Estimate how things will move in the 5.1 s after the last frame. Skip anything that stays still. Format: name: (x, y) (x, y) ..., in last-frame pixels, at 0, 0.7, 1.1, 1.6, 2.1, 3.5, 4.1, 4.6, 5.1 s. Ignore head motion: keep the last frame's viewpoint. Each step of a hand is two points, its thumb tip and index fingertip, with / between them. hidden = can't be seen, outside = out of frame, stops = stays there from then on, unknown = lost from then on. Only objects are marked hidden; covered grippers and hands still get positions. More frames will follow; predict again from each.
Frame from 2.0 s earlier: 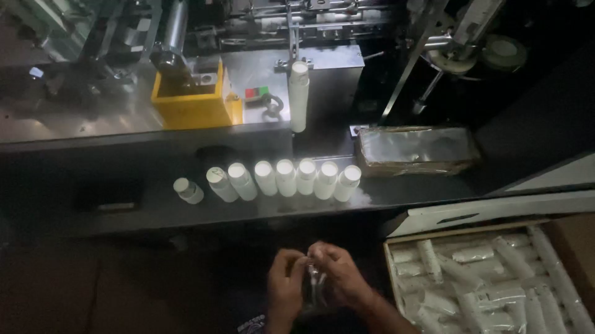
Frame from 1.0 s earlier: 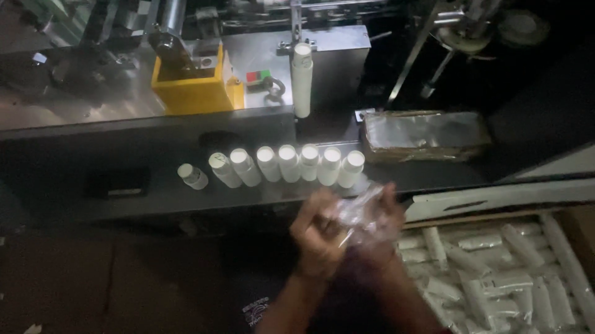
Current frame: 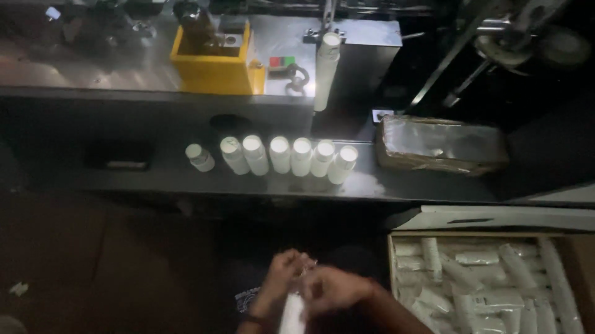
stack of white paper cups: (293, 315) (294, 307) (243, 192) (239, 179) (235, 181) (521, 247) stops
clear plastic bag: (295, 306) (292, 302) (242, 192) (238, 180) (234, 183) (521, 247) stops
clear plastic bag: hidden hidden hidden hidden hidden (351, 222) (326, 235) (331, 240) (324, 283)
left hand: (305, 254)/(308, 263) (293, 281)/(291, 291) (235, 211)/(235, 203) (242, 193)/(230, 177) (235, 170)/(227, 145) (348, 235)/(346, 229) (329, 249)/(324, 245) (338, 254)/(328, 232) (306, 252)/(311, 262)
right hand: (307, 312)/(313, 305) (293, 270)/(299, 257) (243, 212)/(248, 180) (241, 197)/(253, 176) (247, 201)/(254, 177) (354, 228)/(353, 230) (349, 214)/(340, 212) (339, 224)/(337, 228) (330, 261)/(326, 268)

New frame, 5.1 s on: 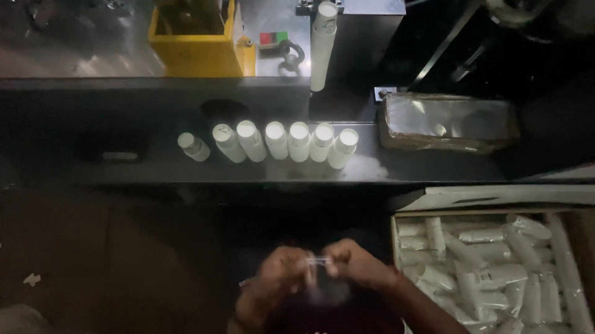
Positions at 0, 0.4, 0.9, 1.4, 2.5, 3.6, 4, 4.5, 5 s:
stack of white paper cups: (343, 148) (343, 148) (312, 221) (311, 288) hidden hidden hidden hidden hidden
stack of white paper cups: (321, 143) (321, 143) (321, 143) (321, 143) (321, 143) (321, 143) (321, 143) (321, 143) (328, 153)
clear plastic bag: (323, 278) (376, 217) (307, 229) (313, 276) hidden hidden hidden hidden hidden
clear plastic bag: hidden hidden hidden hidden (419, 110) (320, 215) (324, 239) (337, 261) (330, 156)
left hand: (303, 248)/(309, 259) (321, 163)/(332, 171) (318, 199)/(325, 198) (315, 256)/(322, 260) (328, 257)/(326, 255) (312, 225)/(316, 219) (309, 217)/(312, 231) (319, 235)/(316, 237) (309, 167)/(317, 165)
right hand: (328, 255)/(325, 262) (410, 143)/(391, 149) (334, 211)/(332, 211) (325, 227)/(328, 226) (431, 116)/(439, 107) (326, 242)/(321, 228) (333, 221)/(323, 232) (353, 219)/(347, 227) (328, 127)/(330, 136)

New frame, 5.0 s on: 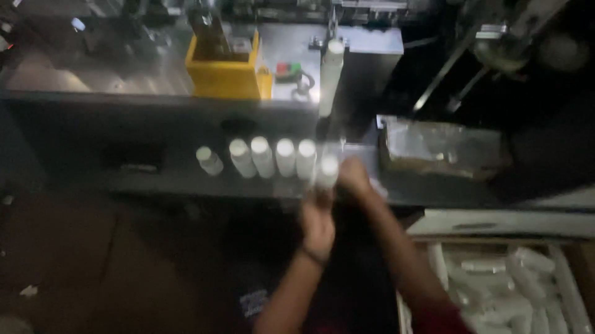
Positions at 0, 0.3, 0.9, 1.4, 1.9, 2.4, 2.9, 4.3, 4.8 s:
stack of white paper cups: (326, 173) (288, 266) (319, 300) hidden hidden hidden hidden hidden hidden
short stack of white paper cups: (209, 161) (209, 161) (209, 161) (209, 161) (234, 187) (358, 68) hidden hidden hidden
tall stack of white paper cups: (331, 77) (331, 77) (331, 77) (331, 77) (331, 77) (331, 77) (346, 81) (311, 296) (332, 302)
clear plastic bag: (328, 176) (288, 266) (321, 286) hidden hidden hidden hidden hidden hidden
left hand: (308, 186)/(316, 184) (319, 233)/(322, 232) (331, 276)/(328, 277) (251, 216)/(250, 216) (250, 190)/(239, 187) (312, 244)/(304, 225) (295, 291)/(288, 278) (315, 275)/(329, 275) (310, 313)/(330, 305)
right hand: (327, 149)/(329, 157) (319, 265)/(323, 257) (337, 255)/(337, 246) (391, 274)/(386, 256) (326, 279)/(329, 251) (346, 83)/(364, 60) (335, 109)/(332, 105) (313, 176)/(318, 167) (332, 319)/(318, 288)

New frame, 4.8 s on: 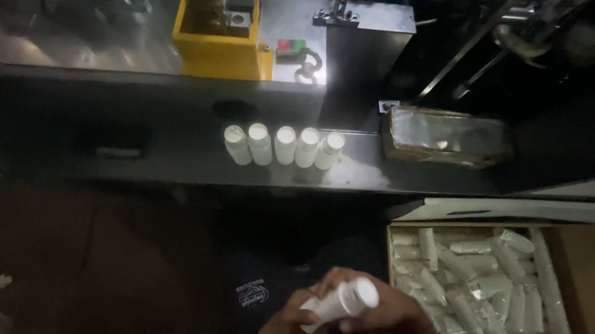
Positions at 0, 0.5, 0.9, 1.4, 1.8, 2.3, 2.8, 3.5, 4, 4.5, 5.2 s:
tall stack of white paper cups: (340, 302) (327, 262) (327, 257) (315, 277) (313, 268) (319, 253) (315, 269) (323, 272) (313, 274) (321, 271) (317, 271)
stack of white paper cups: hidden (365, 148) (355, 159) (356, 163) (392, 163) (393, 168) (353, 160) (361, 160) (371, 156) (352, 167) (352, 167)
left hand: (314, 311)/(333, 301) (325, 258)/(330, 254) (317, 249)/(333, 248) (314, 261)/(321, 259) (313, 258)/(317, 257) (321, 247)/(322, 245) (318, 259)/(319, 258) (325, 263)/(326, 263) (317, 264)/(318, 265) (323, 260)/(323, 259) (319, 263)/(320, 263)
right hand: (344, 322)/(327, 290) (346, 167)/(361, 153) (336, 235)/(333, 213) (347, 166)/(353, 149) (377, 167)/(394, 152) (379, 174)/(400, 160) (347, 175)/(356, 151) (363, 163)/(370, 143) (363, 162)/(376, 141) (356, 183)/(375, 153) (357, 182)/(367, 163)

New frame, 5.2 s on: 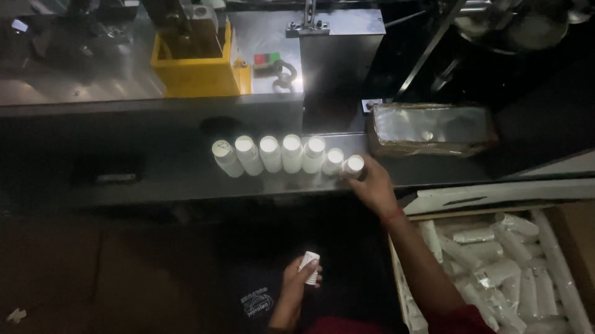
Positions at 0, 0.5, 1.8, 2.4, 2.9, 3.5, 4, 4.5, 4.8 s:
tall stack of white paper cups: (310, 267) (310, 272) (262, 238) (197, 164) stops
stack of white paper cups: (333, 161) (346, 151) (343, 161) stops
clear plastic bag: hidden hidden hidden (417, 130) (327, 242) (316, 264) (298, 250) (307, 265) (308, 283)
left hand: (315, 260)/(317, 260) (315, 263)/(318, 263) (258, 232)/(254, 227) (231, 197)/(202, 189) (331, 242)/(329, 232) (322, 268)/(326, 266) (292, 238)/(296, 232) (298, 242)/(304, 254) (294, 259)/(301, 270)
right hand: (344, 177)/(353, 158) (345, 149)/(351, 137) (348, 179)/(356, 154) (405, 136)/(408, 132) (356, 219)/(346, 214) (323, 232)/(319, 230) (303, 279)/(306, 282) (314, 247)/(308, 257) (317, 274)/(312, 282)

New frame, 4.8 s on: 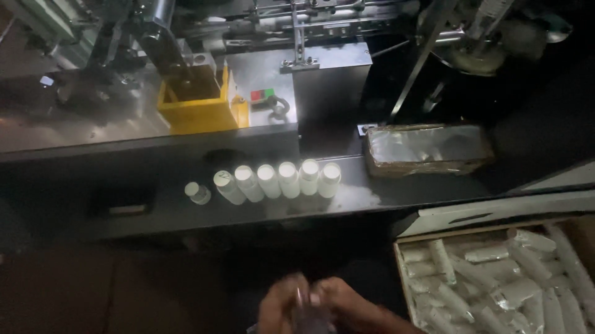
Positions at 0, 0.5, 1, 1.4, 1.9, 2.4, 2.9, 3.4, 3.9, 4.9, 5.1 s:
stack of white paper cups: (329, 180) (329, 180) (297, 296) (317, 314) (341, 310) hidden hidden hidden hidden hidden hidden
clear plastic bag: (310, 308) (360, 205) (297, 296) (319, 301) (341, 306) hidden hidden hidden hidden hidden hidden
clear plastic bag: hidden hidden hidden hidden hidden (387, 146) (364, 205) (319, 285) (313, 278) (343, 201) (332, 209)
left hand: (295, 284)/(302, 295) (305, 187)/(313, 197) (308, 249)/(311, 245) (312, 285)/(321, 282) (314, 283)/(314, 283) (327, 288)/(326, 286) (334, 279)/(316, 245) (308, 251)/(311, 245) (302, 258)/(298, 269) (289, 176)/(302, 181) (298, 198)/(305, 193)
right hand: (316, 298)/(313, 306) (361, 165)/(351, 172) (315, 279)/(315, 272) (327, 272)/(326, 269) (342, 311)/(339, 288) (397, 155)/(400, 145) (364, 227)/(360, 224) (325, 283)/(321, 287) (322, 258)/(319, 259) (320, 156)/(309, 157) (309, 173)/(310, 174)

